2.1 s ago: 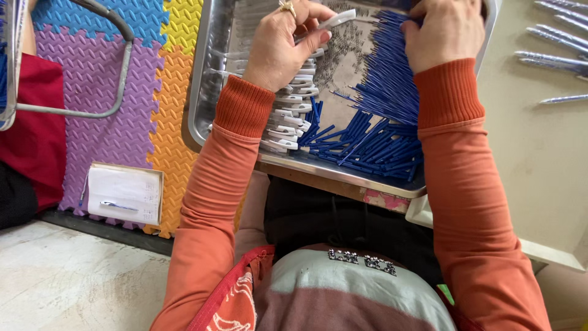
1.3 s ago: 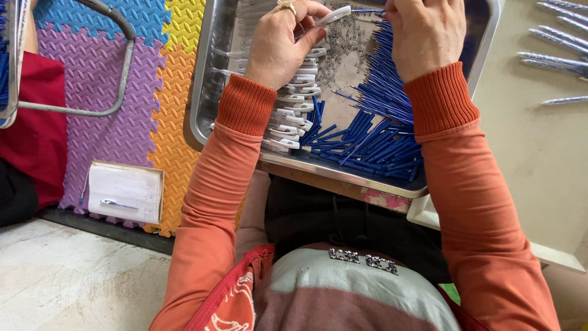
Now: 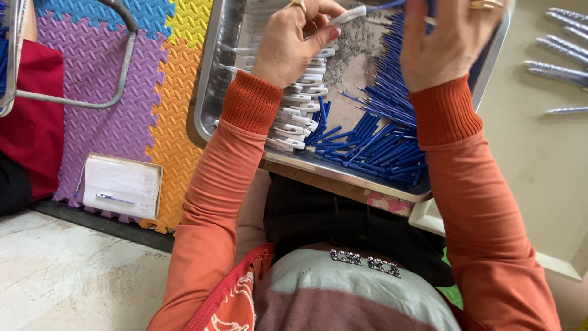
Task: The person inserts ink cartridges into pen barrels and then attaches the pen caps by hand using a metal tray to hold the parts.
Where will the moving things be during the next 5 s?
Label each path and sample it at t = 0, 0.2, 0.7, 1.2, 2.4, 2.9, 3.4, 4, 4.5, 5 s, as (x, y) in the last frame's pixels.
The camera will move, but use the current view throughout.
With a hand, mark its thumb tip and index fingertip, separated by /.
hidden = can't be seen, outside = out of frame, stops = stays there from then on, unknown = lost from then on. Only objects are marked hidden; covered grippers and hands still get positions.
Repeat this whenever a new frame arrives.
white pen barrel: (340, 19) (339, 16) (344, 28) (326, 22) (345, 14) (350, 27) (353, 25) (361, 27) (376, 19) (376, 20)
blue ink cartridge: (388, 6) outside (375, 18) hidden hidden hidden hidden hidden hidden hidden
blue pen cap: hidden hidden hidden hidden (392, 7) (390, 24) (392, 12) (384, 18) (408, 5) (407, 6)
left hand: (339, 33)/(345, 18) (339, 29)/(343, 12) (343, 38)/(347, 23) (338, 27)/(334, 16) (339, 29)/(347, 12) (341, 39)/(350, 24) (345, 40)/(353, 24) (349, 47)/(360, 26) stops
right hand: outside outside (394, 8)/(388, 9) (365, 51)/(369, 34) (395, 15)/(394, 0) (386, 24)/(396, 12) (408, 2)/(416, 2) (380, 15)/(389, 19) outside (412, 2)/outside

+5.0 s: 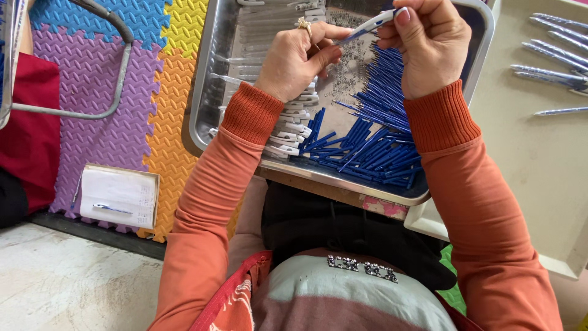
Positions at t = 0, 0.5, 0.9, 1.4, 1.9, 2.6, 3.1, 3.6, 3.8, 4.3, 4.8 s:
white pen barrel: (364, 28) (510, 29) (551, 68) stops
white pen barrel: hidden hidden hidden hidden hidden hidden (340, 42) (341, 40) (343, 39) (346, 31) (326, 26)
left hand: (340, 50)/(349, 33) (328, 41)/(333, 37) (311, 21)/(314, 19) (318, 50)/(309, 41) (319, 53)/(310, 43) (313, 49)/(308, 47) (337, 35)/(335, 39) (337, 36)/(335, 38) (340, 38)/(336, 39) (338, 44)/(341, 29) (333, 33)/(325, 39)
right hand: (400, 10)/(398, 6) outside unknown

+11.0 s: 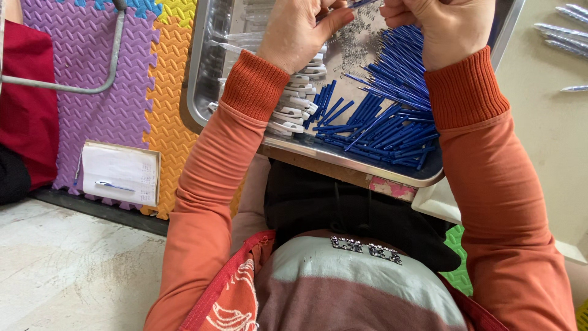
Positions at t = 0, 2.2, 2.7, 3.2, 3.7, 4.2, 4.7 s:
white pen barrel: hidden hidden (311, 22) (328, 13) outside outside hidden
left hand: (354, 11)/(335, 20) outside/(302, 2) (308, 22)/(303, 23) unknown

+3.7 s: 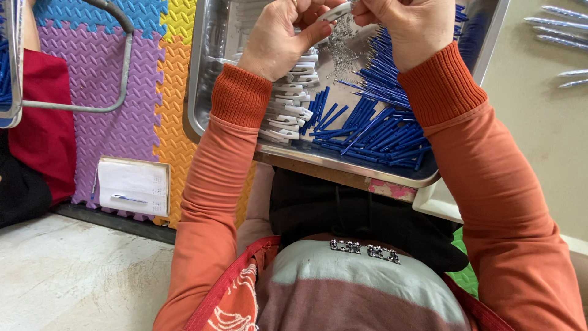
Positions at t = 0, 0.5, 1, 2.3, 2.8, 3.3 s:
left hand: (337, 26)/(341, 2) (335, 22)/(334, 10) (324, 10)/outside (328, 21)/outside (327, 14)/(307, 30) outside/(309, 6)
right hand: outside (350, 0)/outside (420, 1)/(434, 3) unknown

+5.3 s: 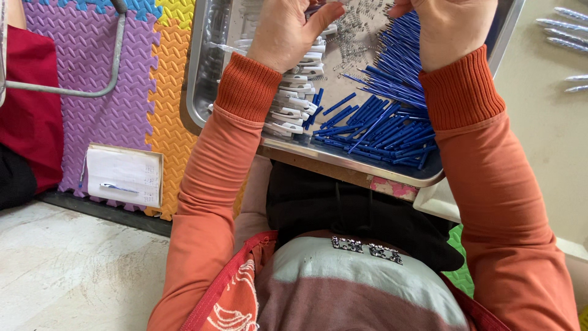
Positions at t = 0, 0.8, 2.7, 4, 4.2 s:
white pen barrel: hidden (344, 5) outside outside outside
left hand: (343, 10)/outside (345, 12)/(327, 23) (347, 4)/outside outside outside/(356, 7)

